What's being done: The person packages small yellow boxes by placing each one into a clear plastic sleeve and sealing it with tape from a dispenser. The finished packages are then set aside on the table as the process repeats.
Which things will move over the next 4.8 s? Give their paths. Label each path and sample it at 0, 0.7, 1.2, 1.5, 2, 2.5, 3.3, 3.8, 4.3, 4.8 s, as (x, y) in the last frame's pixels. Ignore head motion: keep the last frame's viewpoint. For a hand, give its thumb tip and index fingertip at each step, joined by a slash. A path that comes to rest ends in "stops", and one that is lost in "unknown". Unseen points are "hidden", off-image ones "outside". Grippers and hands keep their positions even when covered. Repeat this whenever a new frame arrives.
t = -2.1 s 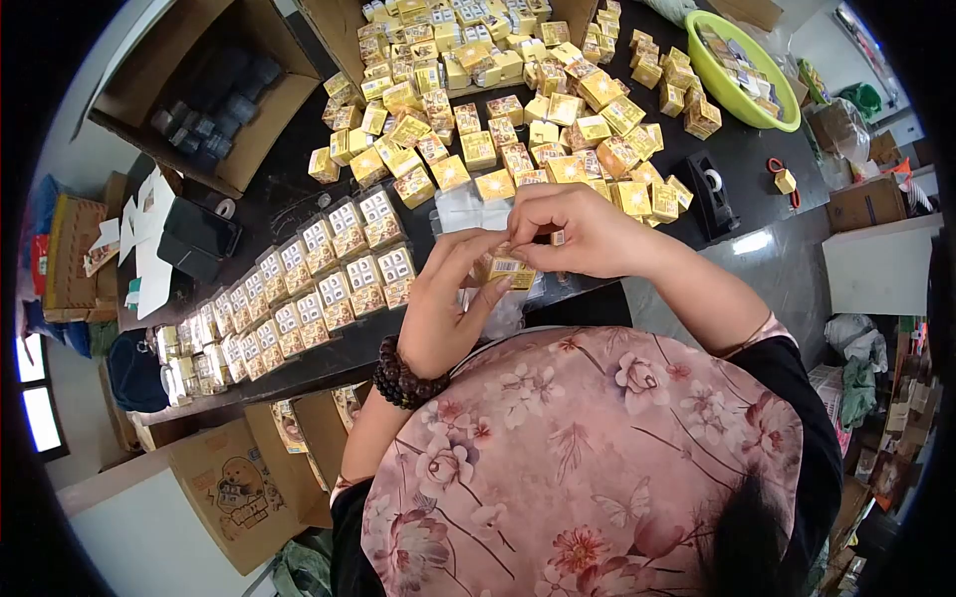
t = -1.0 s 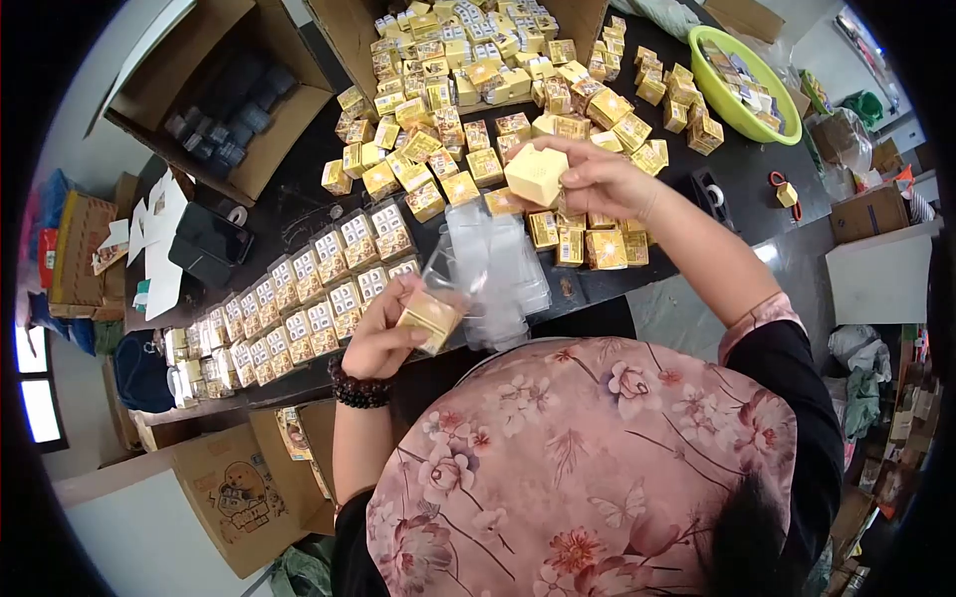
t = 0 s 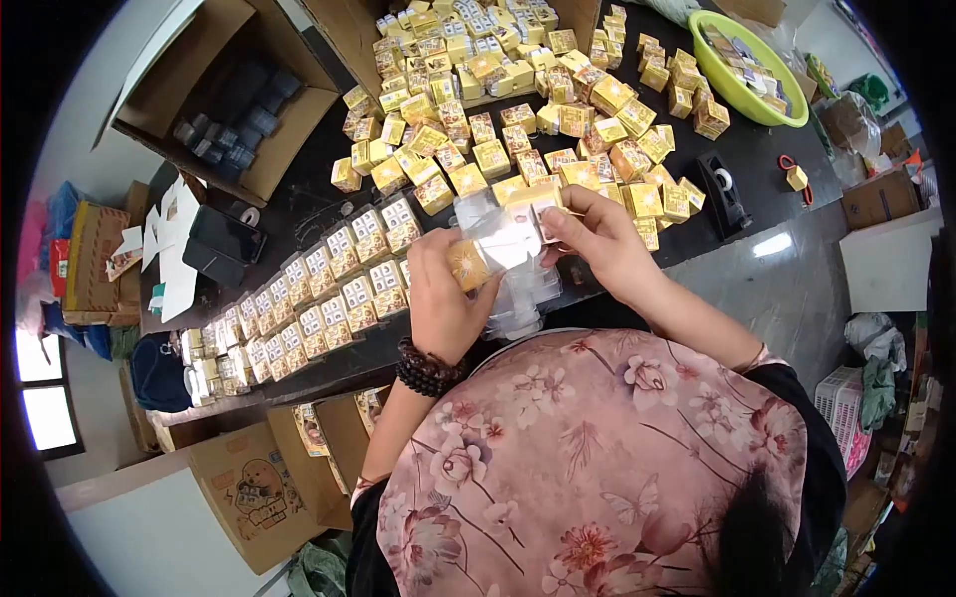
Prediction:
small yellow box with barcode: (468, 264) (517, 301) (522, 306) (534, 311) (542, 332) (548, 336) (590, 319) (585, 283) (563, 276) (581, 288)
pale yellow box with white panel: (533, 213) (513, 271) (518, 276) (516, 275) (533, 292) (547, 297) (586, 286) (573, 250) (569, 247) (566, 253)
clear plastic sleeve: (497, 245) (515, 282) (520, 285) (522, 287) (537, 308) (546, 311) (588, 297) (577, 261) (568, 255) (572, 265)
left hand: (492, 276)/(456, 229) (526, 311)/(505, 235) (528, 315)/(516, 236) (490, 271)/(512, 234) (535, 309)/(540, 253) (543, 320)/(551, 265) (582, 270)/(597, 261) (561, 238)/(577, 216) (567, 257)/(563, 206) (543, 227)/(579, 223)
right hand: (542, 215)/(537, 217) (539, 275)/(526, 262) (537, 255)/(533, 248) (538, 281)/(523, 245) (544, 281)/(539, 266) (560, 287)/(543, 275) (743, 209)/(740, 207) (727, 232)/(722, 227) (594, 254)/(598, 263) (720, 194)/(729, 190)

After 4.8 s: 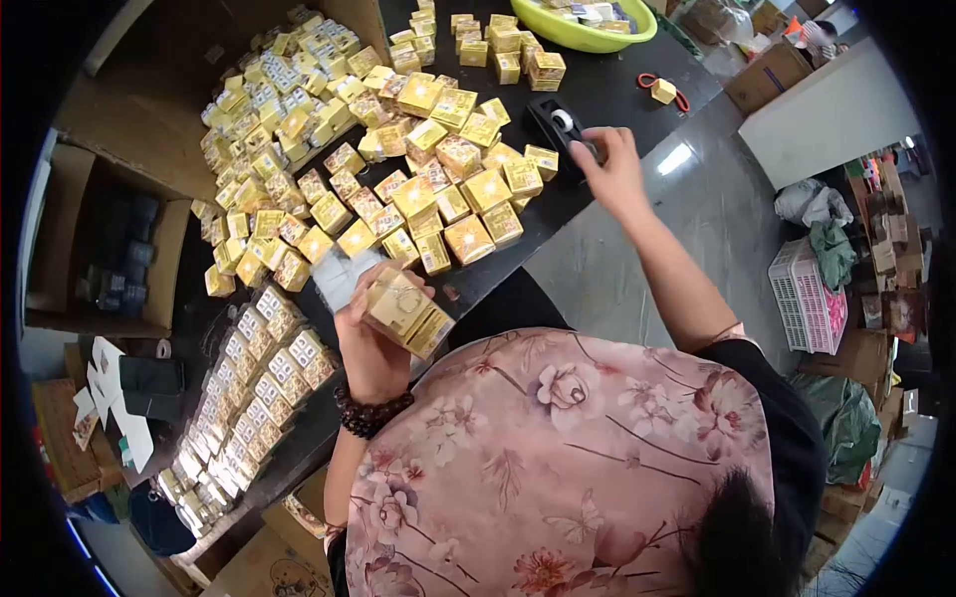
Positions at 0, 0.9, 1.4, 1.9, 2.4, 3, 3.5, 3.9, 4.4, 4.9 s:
small yellow box with barcode: (427, 331) (412, 316) (360, 339) (173, 472) hidden hidden hidden hidden hidden hidden
pale yellow box with white panel: (396, 301) (373, 288) (320, 323) (164, 468) hidden hidden hidden hidden hidden hidden
clear plastic sleeve: (408, 312) (388, 300) (335, 329) (167, 469) hidden hidden hidden hidden hidden hidden
clear plastic sleeve: hidden hidden hidden hidden hidden (375, 322) (364, 361) (365, 365) (374, 380) (318, 358)
left hand: (359, 288)/(401, 262) (332, 285)/(383, 255) (274, 345)/(311, 298) (169, 468)/(157, 476) (165, 447)/(154, 457) (360, 315)/(330, 317) (329, 360)/(275, 350) (357, 370)/(338, 366) (377, 408)/(371, 399) (327, 403)/(308, 359)
right hand: (576, 146)/(587, 137) (581, 176)/(578, 176) (375, 332)/(388, 341) (357, 327)/(363, 322) (418, 271)/(426, 272) (386, 301)/(380, 283) (376, 305)/(386, 313) (363, 335)/(365, 326) (408, 381)/(390, 365) (335, 173)/(327, 157)

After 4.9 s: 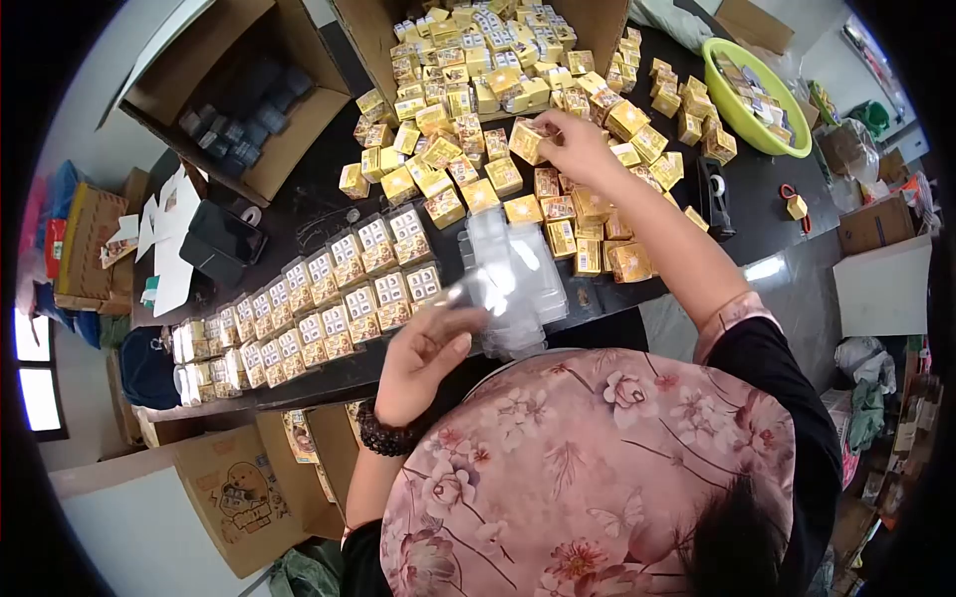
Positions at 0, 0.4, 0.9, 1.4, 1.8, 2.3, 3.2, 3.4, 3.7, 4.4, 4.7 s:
clear plastic sleeve: (475, 296) (449, 216) (463, 251) (479, 247) (492, 250) (511, 271) (535, 320) (535, 321) (511, 309) (459, 262) (514, 256)
small yellow box with barcode: (527, 142) (502, 269) (539, 221) (556, 221) (544, 227) (525, 232) (540, 296) (538, 296) (491, 275) (461, 291) (495, 276)
pale yellow box with white panel: hidden hidden hidden hidden hidden hidden hidden hidden hidden (550, 225) (525, 248)
left hand: (465, 341)/(459, 292) (515, 281)/(454, 212) (471, 283)/(468, 243) (476, 286)/(471, 240) (486, 291)/(489, 254) (525, 315)/(533, 278) (532, 313)/(506, 260) (528, 314)/(520, 269) (481, 289)/(471, 268) (495, 310)/(453, 261) (501, 286)/(489, 224)
right hand: (541, 146)/(535, 129) (533, 253)/(501, 216) (553, 234)/(534, 185) (564, 231)/(546, 195) (556, 241)/(549, 200) (553, 242)/(552, 204) (543, 279)/(538, 271) (549, 281)/(543, 276) (565, 176)/(548, 156) (589, 216)/(550, 174) (552, 266)/(548, 241)

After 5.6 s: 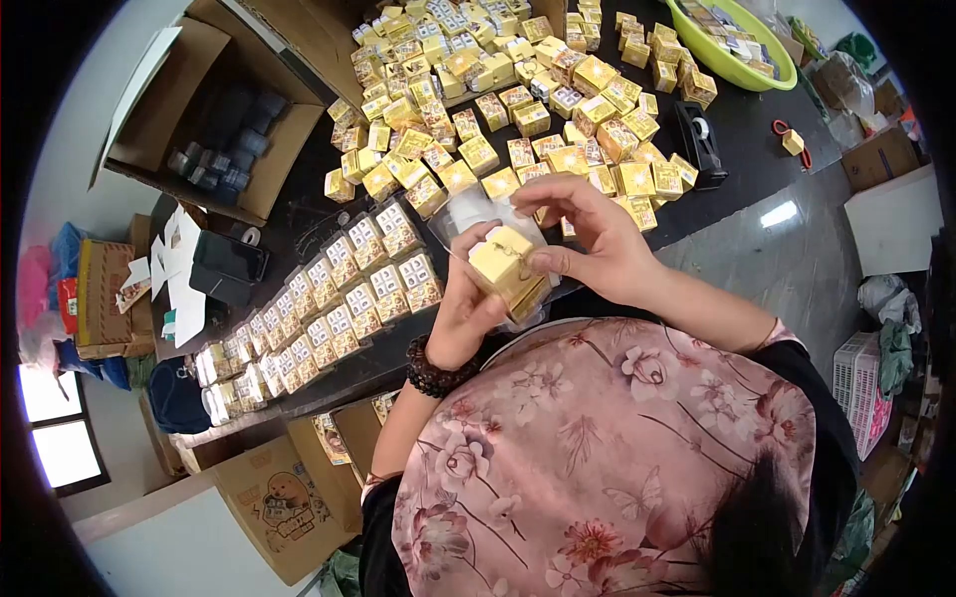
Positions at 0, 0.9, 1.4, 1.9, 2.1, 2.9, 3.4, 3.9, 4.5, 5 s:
clear plastic sleeve: (508, 270) (536, 300) (550, 302) (548, 290) (554, 284) (541, 244) (555, 259) (552, 259) (509, 228) (462, 245)
small yellow box with barcode: (524, 296) (541, 328) (552, 328) (554, 318) (559, 311) (535, 271) (564, 285) (566, 285) (529, 247) (488, 257)
pale yellow box with white panel: (502, 260) (535, 285) (548, 290) (544, 277) (550, 269) (542, 238) (550, 248) (542, 243) (493, 213) (443, 236)
left hand: (502, 294)/(495, 225) (544, 308)/(538, 248) (524, 253)/(550, 247) (531, 250)/(555, 245) (537, 243)/(560, 240) (548, 246)/(522, 199) (514, 225)/(542, 214) (508, 215)/(552, 214) (437, 210)/(505, 185) (401, 254)/(447, 207)
right hand: (532, 256)/(523, 219) (546, 271)/(535, 262) (575, 286)/(565, 276) (724, 162)/(722, 162) (718, 179)/(714, 180) (575, 256)/(579, 259) (568, 272)/(597, 260) (721, 159)/(719, 161) (706, 183)/(703, 181) (510, 260)/(527, 266)

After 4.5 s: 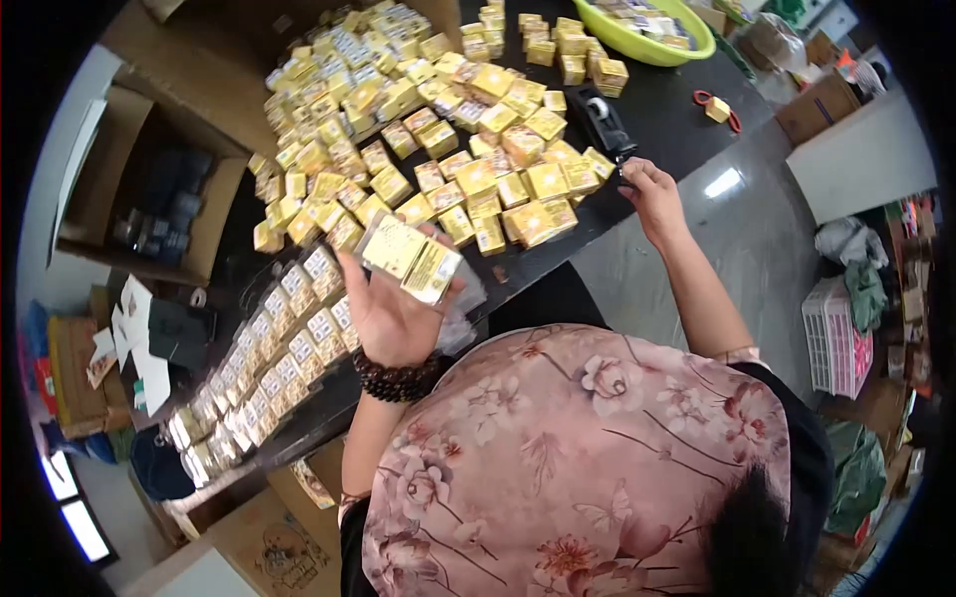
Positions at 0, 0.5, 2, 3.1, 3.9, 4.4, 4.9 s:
clear plastic sleeve: (409, 258) (365, 284) hidden hidden hidden hidden hidden
small yellow box with barcode: (432, 273) (391, 291) hidden hidden hidden hidden hidden
pale yellow box with white panel: (391, 246) (346, 279) hidden hidden hidden hidden hidden
clear plastic sleeve: hidden hidden (415, 295) (432, 297) (501, 318) (380, 228) (350, 255)
small yellow box with barcode: hidden hidden hidden (601, 160) (580, 166) (433, 277) (377, 298)
left hand: (338, 254)/(399, 217) (311, 302)/(347, 250) (421, 270)/(373, 263) (414, 304)/(394, 303) (455, 356)/(471, 342) (473, 311)/(381, 223) (424, 305)/(333, 251)
right hand: (621, 169)/(617, 167) (413, 290)/(430, 293) (476, 263)/(479, 256) (466, 281)/(457, 276) (575, 193)/(569, 151) (488, 300)/(452, 269) (427, 299)/(396, 256)

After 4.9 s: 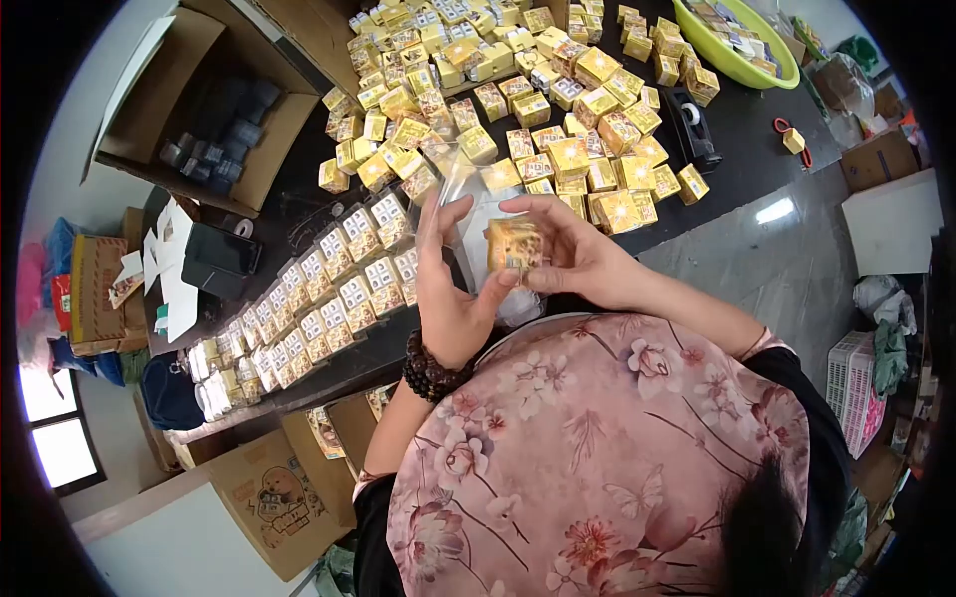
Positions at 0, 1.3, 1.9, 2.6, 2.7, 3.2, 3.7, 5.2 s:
clear plastic sleeve: (451, 201) (482, 215) (516, 255) (517, 281) (517, 280) (487, 276) (480, 312) (455, 242)
small yellow box with barcode: (515, 245) (535, 192) (533, 207) (518, 254) (518, 255) (462, 243) (423, 317) (462, 269)
left hand: (518, 267)/(433, 194) (491, 263)/(471, 214) (478, 325)/(489, 313) (510, 276)/(472, 227) (510, 276)/(473, 226) (459, 263)/(444, 229) (433, 322)/(444, 266) (494, 271)/(435, 198)
right hand: (535, 260)/(505, 212) (541, 197)/(528, 161) (541, 209)/(552, 160) (513, 241)/(509, 232) (513, 240)/(507, 231) (520, 161)/(500, 149) (550, 73)/(545, 70) (522, 233)/(492, 212)

